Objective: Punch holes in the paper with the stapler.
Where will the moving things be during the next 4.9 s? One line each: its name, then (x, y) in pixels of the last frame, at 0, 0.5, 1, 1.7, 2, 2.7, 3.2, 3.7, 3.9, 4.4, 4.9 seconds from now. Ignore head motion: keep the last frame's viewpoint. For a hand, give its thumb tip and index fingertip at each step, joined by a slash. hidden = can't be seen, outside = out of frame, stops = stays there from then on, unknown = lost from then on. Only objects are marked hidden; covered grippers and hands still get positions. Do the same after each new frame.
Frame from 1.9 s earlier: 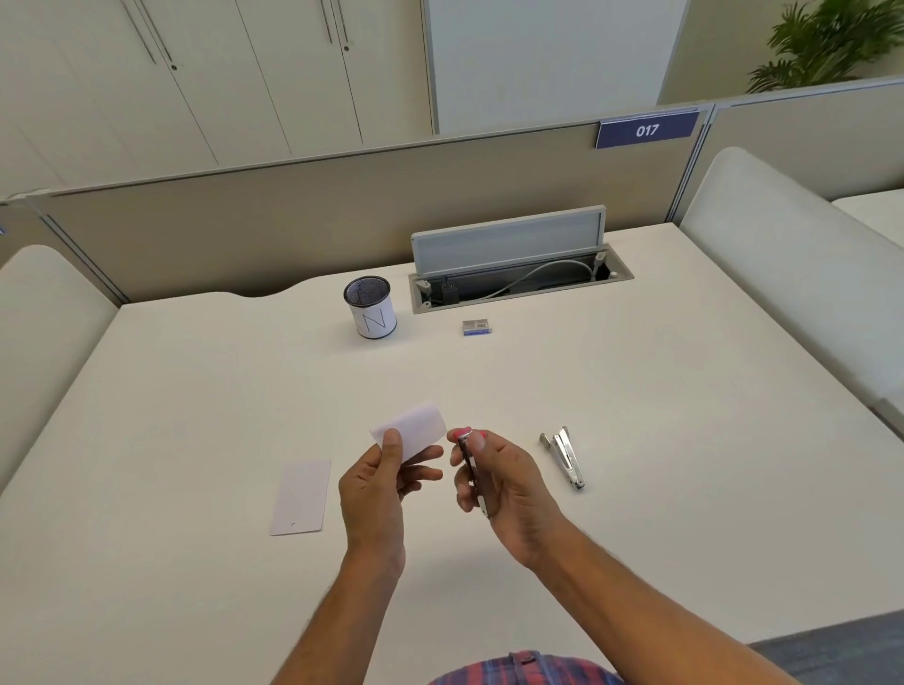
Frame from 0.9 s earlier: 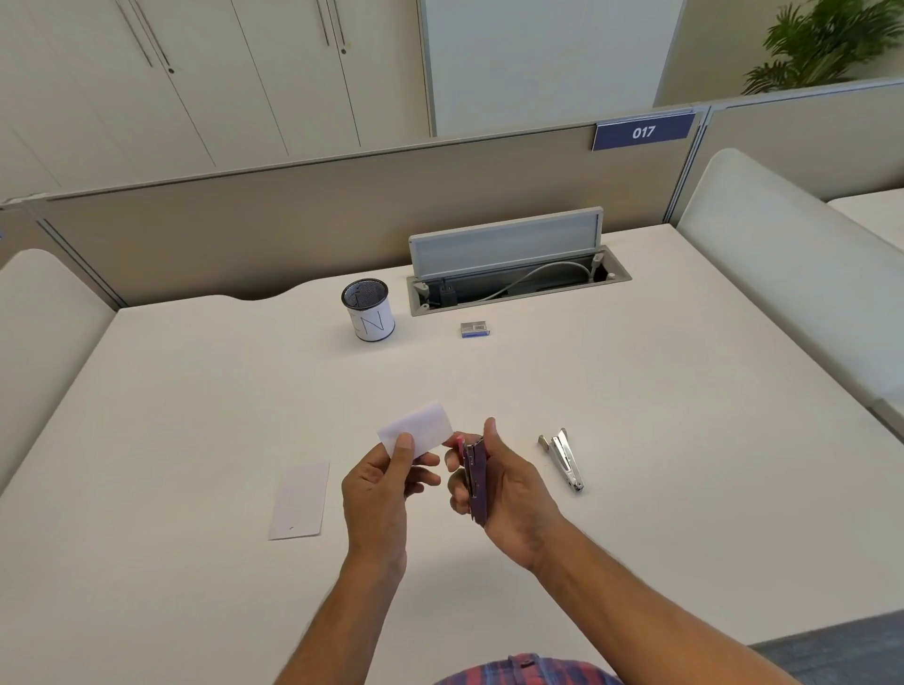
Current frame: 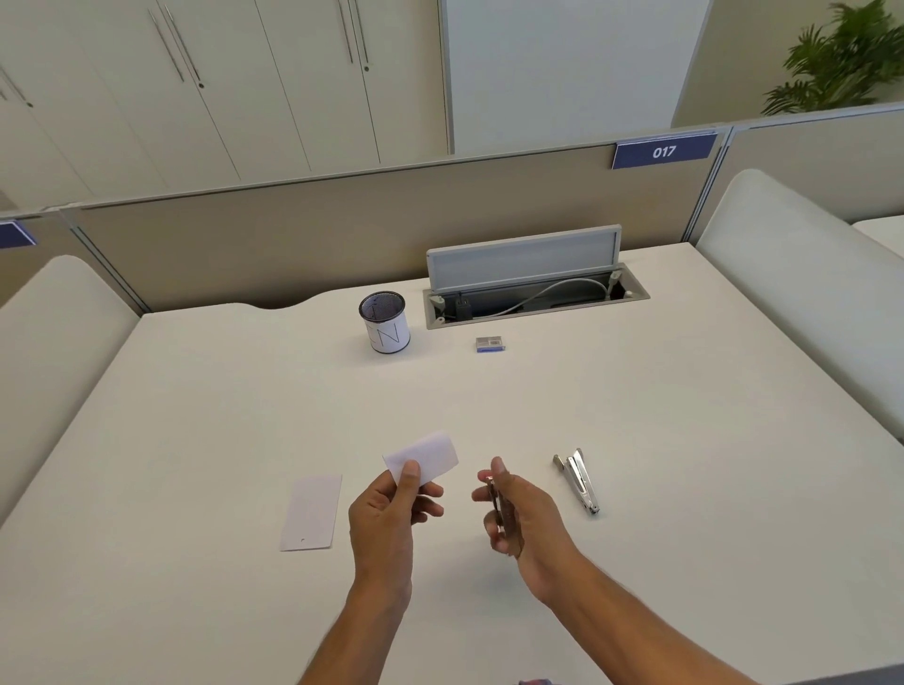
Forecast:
small pink and metal stapler: (499, 506) (490, 475) (501, 512) (505, 515) (510, 512) (494, 494) (496, 490) (508, 483) (499, 481) (482, 487) (474, 494)
folded white paper slip: (422, 458) (419, 455) (425, 459) (433, 459) (433, 459) (428, 462) (418, 466) (436, 476) (432, 478) (426, 488) (426, 501)
left hand: (410, 466)/(431, 481) (408, 463)/(429, 480) (414, 465)/(433, 481) (421, 465)/(440, 483) (420, 466)/(439, 483) (418, 469)/(436, 481) (408, 475)/(424, 485) (426, 487)/(440, 487) (422, 487)/(434, 487) (418, 497)/(429, 501) (418, 508)/(428, 509)
right hand: (493, 461)/(476, 483) (472, 462)/(471, 472) (478, 460)/(473, 476) (481, 464)/(476, 480) (488, 458)/(487, 470) (497, 442)/(461, 467) (479, 457)/(472, 473) (471, 476)/(479, 481) (462, 480)/(473, 488) (467, 516)/(457, 500) (456, 514)/(454, 498)

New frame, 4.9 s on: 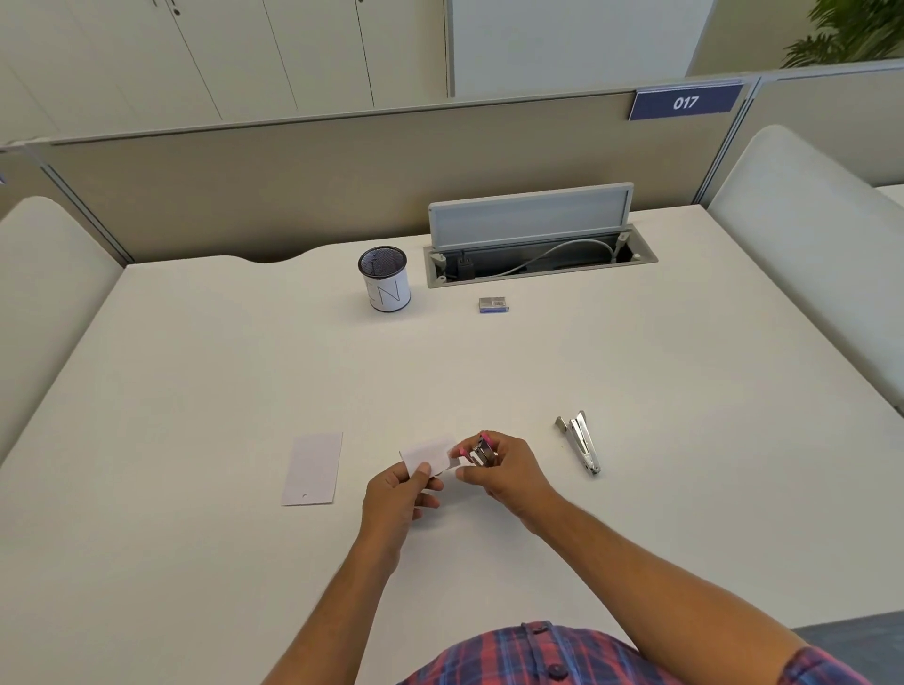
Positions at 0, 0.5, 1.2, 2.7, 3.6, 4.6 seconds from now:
small pink and metal stapler: (479, 453) (468, 447) (461, 433) (462, 413) (462, 418) (485, 410)
folded white paper slip: (431, 459) (424, 458) (429, 450) (420, 448) (426, 431) (426, 431)
left hand: (422, 466)/(432, 467) (425, 470)/(434, 485) (425, 459)/(434, 478) (408, 469)/(388, 484) (462, 421)/(474, 421) (423, 399)/(442, 391)
right hand: (461, 472)/(458, 456) (450, 468)/(449, 450) (438, 452)/(443, 446) (448, 410)/(454, 424) (468, 413)/(456, 411) (528, 418)/(521, 394)

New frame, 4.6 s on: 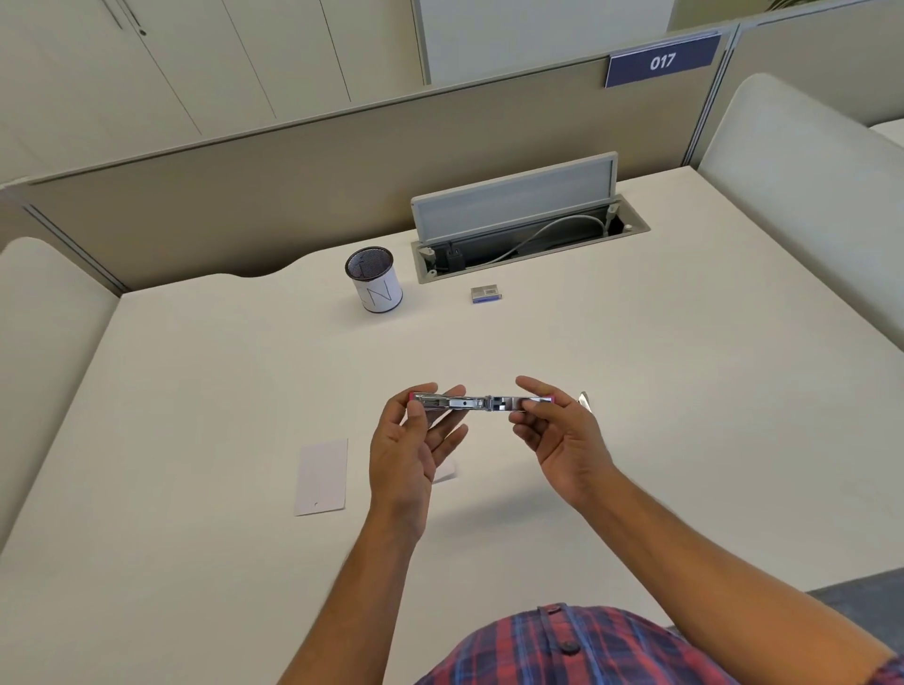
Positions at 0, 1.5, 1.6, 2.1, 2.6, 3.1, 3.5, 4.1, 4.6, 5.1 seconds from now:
small pink and metal stapler: (480, 404) (463, 483) (458, 493) (464, 474) (461, 466) (462, 466) (474, 458) (474, 500) (484, 471) (474, 469)
left hand: (416, 400)/(434, 389) (481, 436)/(491, 471) (493, 450)/(487, 467) (483, 469)/(504, 444) (478, 458)/(492, 439) (478, 468)/(480, 455) (476, 450)/(464, 451) (468, 478)/(467, 464) (483, 477)/(484, 463) (494, 482)/(489, 454)
right hand: (526, 406)/(517, 383) (473, 460)/(477, 457) (478, 455)/(479, 453) (486, 448)/(477, 444) (487, 442)/(473, 447) (488, 440)/(472, 451) (486, 437)/(473, 445) (475, 494)/(456, 506) (497, 445)/(475, 462) (494, 435)/(473, 442)

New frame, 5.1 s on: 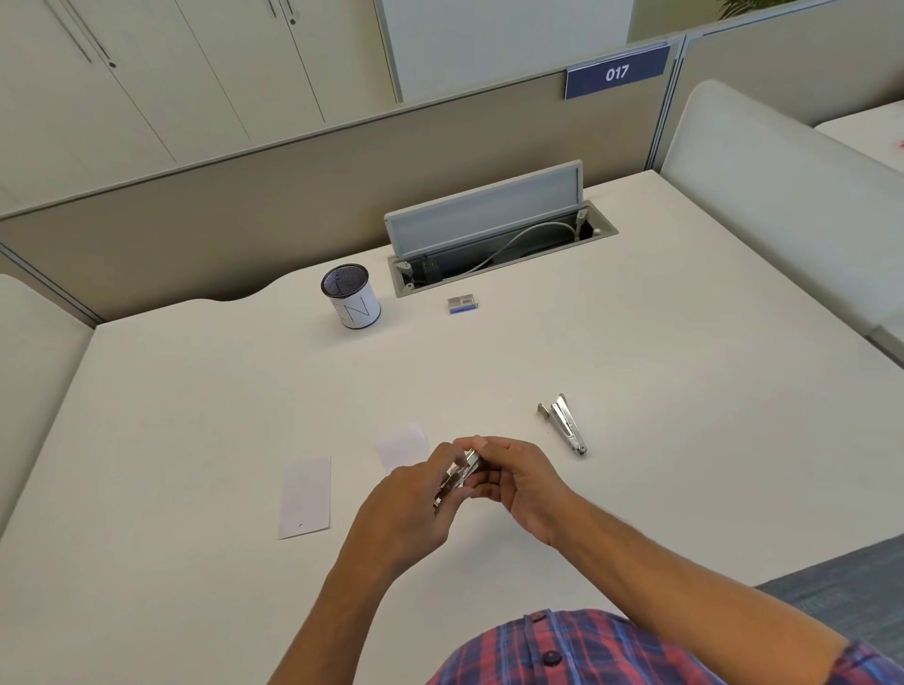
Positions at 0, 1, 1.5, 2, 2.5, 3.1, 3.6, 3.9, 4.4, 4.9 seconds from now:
small pink and metal stapler: (453, 477) (446, 522) (447, 503) (462, 465) (463, 463) (467, 470) (462, 471) (453, 486) (431, 520) (443, 508)
left hand: (473, 488)/(466, 461) (462, 468)/(455, 467) (456, 473)/(467, 482) (458, 464)/(466, 470) (456, 466)/(465, 473) (456, 472)/(465, 475) (450, 473)/(460, 475) (444, 464)/(460, 479) (437, 464)/(455, 475) (433, 464)/(451, 461)
right hand: (472, 442)/(453, 451) (467, 440)/(456, 451) (466, 437)/(462, 449) (476, 431)/(462, 436) (475, 437)/(460, 442) (480, 438)/(467, 444) (480, 431)/(472, 438) (482, 424)/(477, 429) (437, 471)/(434, 465) (429, 496)/(432, 475)

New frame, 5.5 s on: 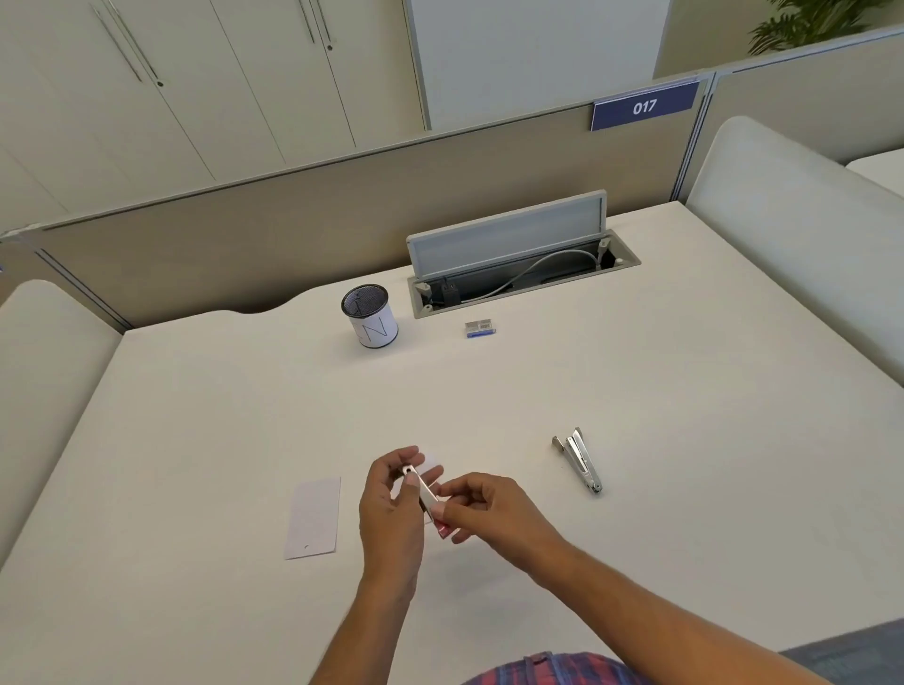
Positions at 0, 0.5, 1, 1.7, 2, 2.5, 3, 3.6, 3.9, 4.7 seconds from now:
small pink and metal stapler: (428, 500) (443, 501) (475, 485) (494, 494) (492, 493) (508, 472) (516, 467) (490, 487) (489, 478) (499, 449)
folded white paper slip: (414, 477) (414, 477) (414, 477) (423, 480) (419, 476) (470, 535) (466, 528) (451, 518) (449, 480) (441, 463)
left hand: (407, 480)/(416, 454) (420, 488)/(437, 467) (464, 518)/(468, 508) (440, 497)/(403, 456) (431, 500)/(411, 450) (473, 518)/(466, 462) (471, 510)/(460, 464) (448, 499)/(459, 489) (428, 447)/(464, 466) (429, 458)/(441, 449)
right hand: (434, 506)/(436, 500) (443, 505)/(445, 486) (459, 500)/(462, 492) (476, 488)/(485, 497) (473, 488)/(481, 490) (469, 482)/(476, 480) (477, 479)/(484, 485) (461, 503)/(474, 508) (464, 492)/(487, 500) (463, 460)/(489, 477)

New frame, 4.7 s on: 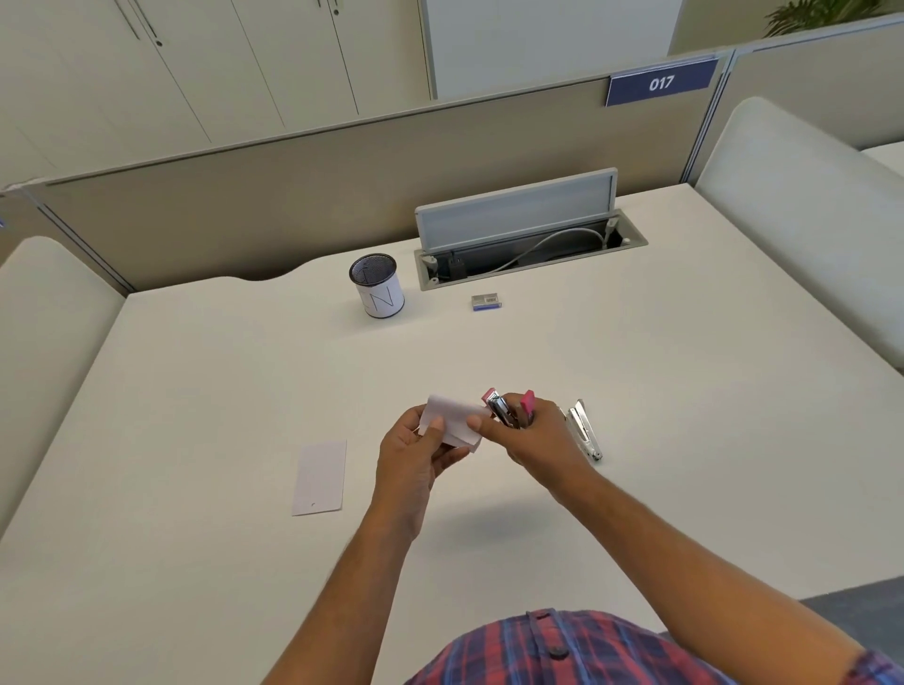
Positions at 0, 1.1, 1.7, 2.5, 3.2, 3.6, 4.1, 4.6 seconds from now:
small pink and metal stapler: (508, 410) (511, 412) (511, 414) (516, 420) (499, 417) (494, 418) (488, 423) (483, 412)
folded white paper slip: (452, 421) (457, 408) (456, 413) (435, 410) (434, 401) (443, 400) (427, 383) (440, 377)
left hand: (439, 417)/(451, 410) (437, 418)/(447, 421) (432, 417)/(424, 409) (433, 421)/(432, 418) (431, 413)/(430, 407) (442, 415)/(442, 410) (429, 401)/(431, 395) (440, 394)/(441, 386)
right hand: (472, 419)/(499, 435) (475, 426)/(506, 440) (475, 435)/(490, 440) (487, 391)/(485, 415) (466, 427)/(484, 427) (467, 435)/(474, 412) (494, 383)/(456, 410) (476, 412)/(466, 389)

